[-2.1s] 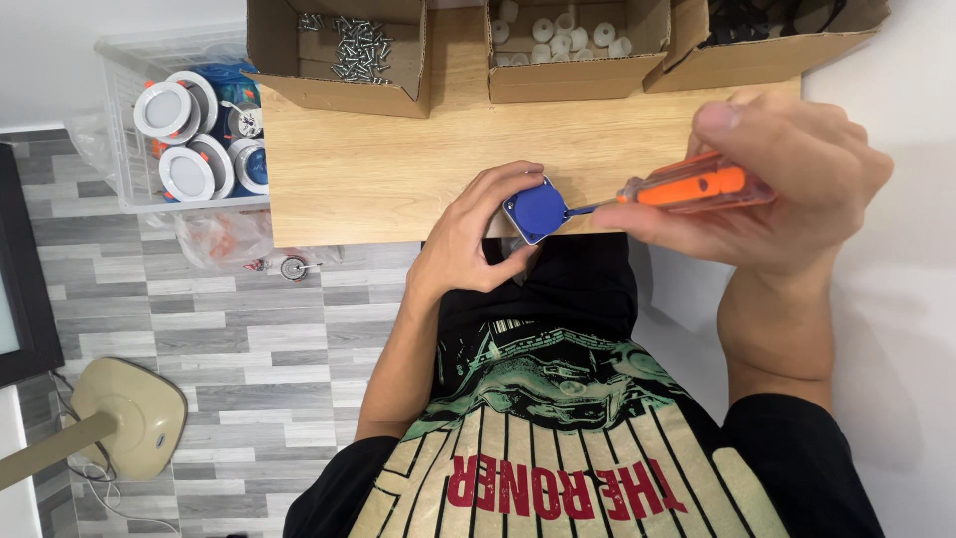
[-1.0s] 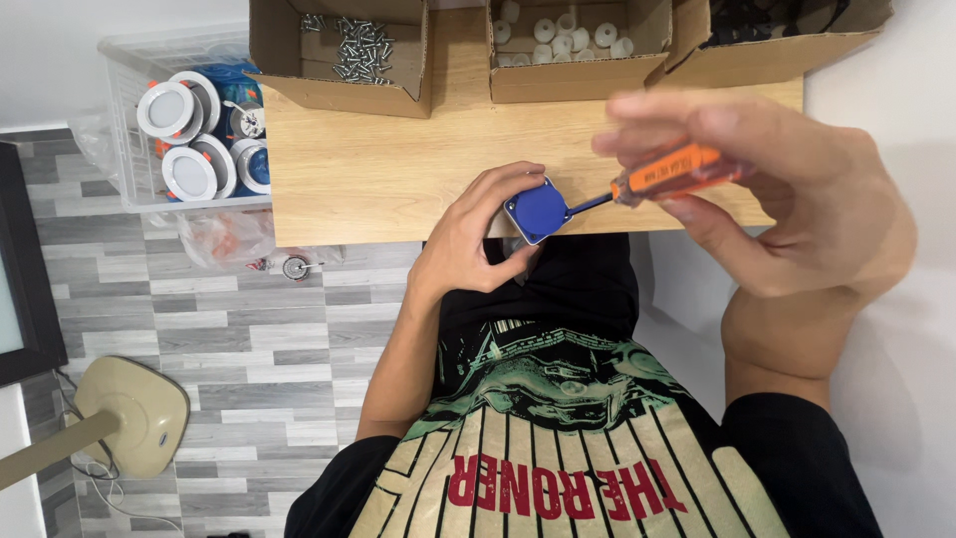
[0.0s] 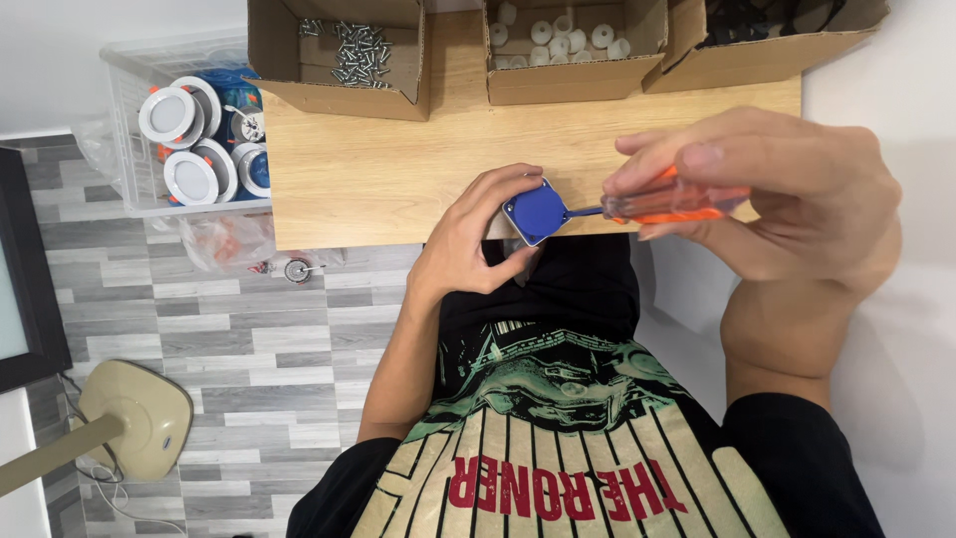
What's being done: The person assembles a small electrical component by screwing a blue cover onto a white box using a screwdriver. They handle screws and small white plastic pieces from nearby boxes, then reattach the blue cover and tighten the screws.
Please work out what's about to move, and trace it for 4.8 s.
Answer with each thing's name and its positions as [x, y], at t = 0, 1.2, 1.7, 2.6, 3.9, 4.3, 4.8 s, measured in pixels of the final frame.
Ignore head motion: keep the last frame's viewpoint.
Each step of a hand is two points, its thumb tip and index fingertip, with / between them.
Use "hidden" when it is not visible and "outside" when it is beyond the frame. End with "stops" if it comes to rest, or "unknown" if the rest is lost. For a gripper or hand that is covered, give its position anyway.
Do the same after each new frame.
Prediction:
orange-handled screwdriver: [642, 205] [645, 154] [525, 25] [445, 24] [644, 154] [655, 247] [652, 269]
small silver screw: hidden hidden hidden hidden [408, 126] [445, 227] [468, 259]
left hand: [536, 247]/[539, 182] [552, 234]/[523, 175] [554, 228]/[524, 168] [554, 224]/[526, 165] [471, 214]/[458, 174] [453, 240]/[440, 218] [469, 261]/[460, 252]
right hand: [661, 213]/[689, 161] [661, 164]/[704, 90] [564, 41]/outside [464, 47]/outside [719, 169]/[779, 157] [724, 262]/[773, 248] [714, 278]/[761, 266]

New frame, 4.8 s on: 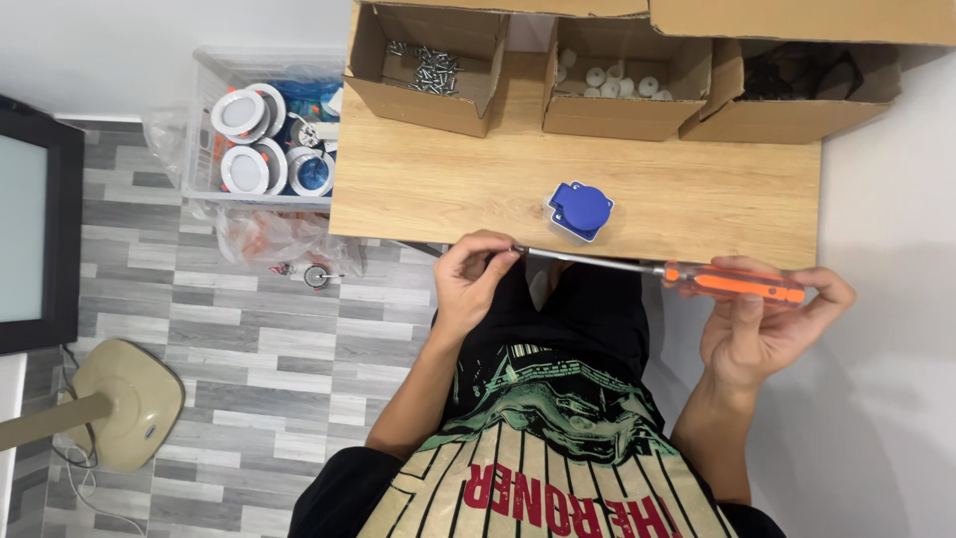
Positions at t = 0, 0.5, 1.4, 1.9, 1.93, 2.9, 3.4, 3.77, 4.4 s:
orange-handled screwdriver: [690, 278] [685, 300] [779, 247] [741, 179] [741, 178] [712, 174] [718, 174] [708, 178] [713, 168]
white box with blue cover: [578, 211] [578, 211] [578, 210] [571, 229] stops
small silver screw: [517, 250] [532, 286] [593, 255] [604, 222] stops
left hand: [515, 255]/[509, 245] [530, 293]/[527, 288] [586, 243]/[600, 204] [593, 258]/[593, 198] stops
right hand: [751, 288]/[795, 282] [737, 313]/[769, 292] [855, 260]/[946, 195] [801, 167]/[869, 96] [801, 165]/[867, 95] [716, 192]/[787, 80] [670, 188]/[792, 92] [669, 188]/[769, 106] [661, 179]/[778, 83]

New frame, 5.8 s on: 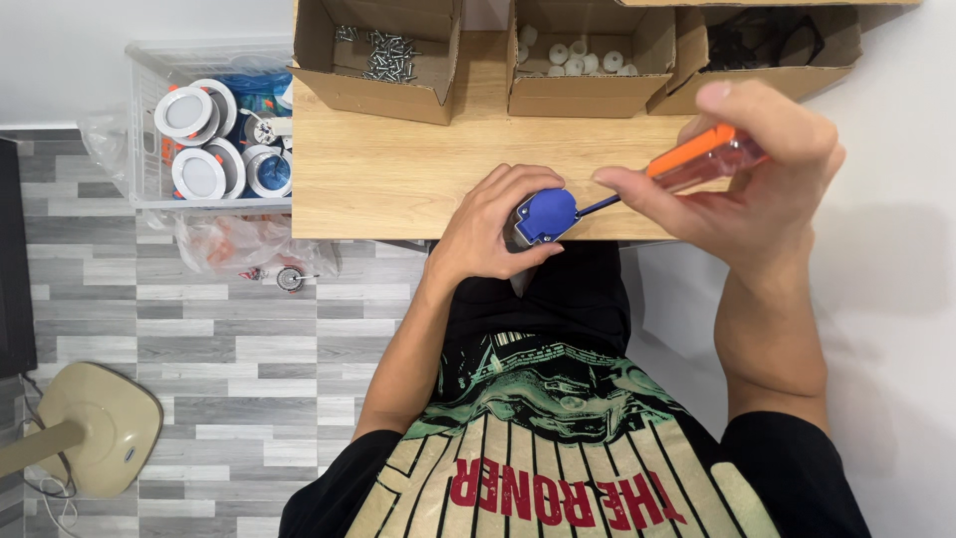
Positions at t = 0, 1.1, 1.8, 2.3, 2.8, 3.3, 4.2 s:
right hand: [604, 172]/[704, 105] [607, 156]/[699, 93] [684, 186]/[694, 104] [630, 165]/[700, 80] [595, 196]/[688, 91] [663, 194]/[699, 91] [649, 174]/[683, 85]

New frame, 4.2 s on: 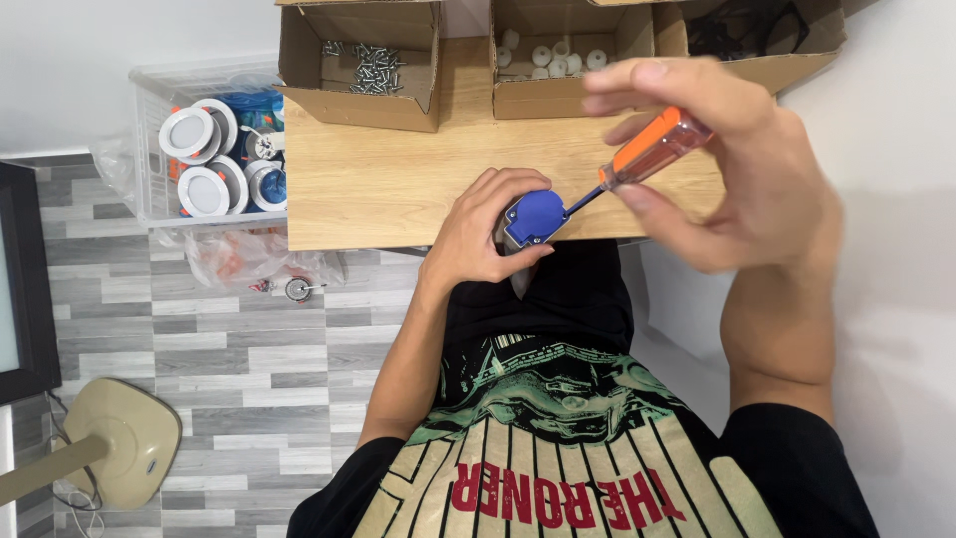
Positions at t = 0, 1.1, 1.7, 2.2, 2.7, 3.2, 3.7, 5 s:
orange-handled screwdriver: [633, 161] [630, 182] [628, 181] [635, 175] [631, 176] [626, 200] [623, 189] [635, 168]
right hand: [620, 173]/[640, 84] [573, 175]/[648, 114] [661, 187]/[648, 120] [605, 197]/[636, 126] [579, 189]/[642, 112] [648, 198]/[634, 162] [618, 227]/[631, 143] [597, 180]/[581, 193]

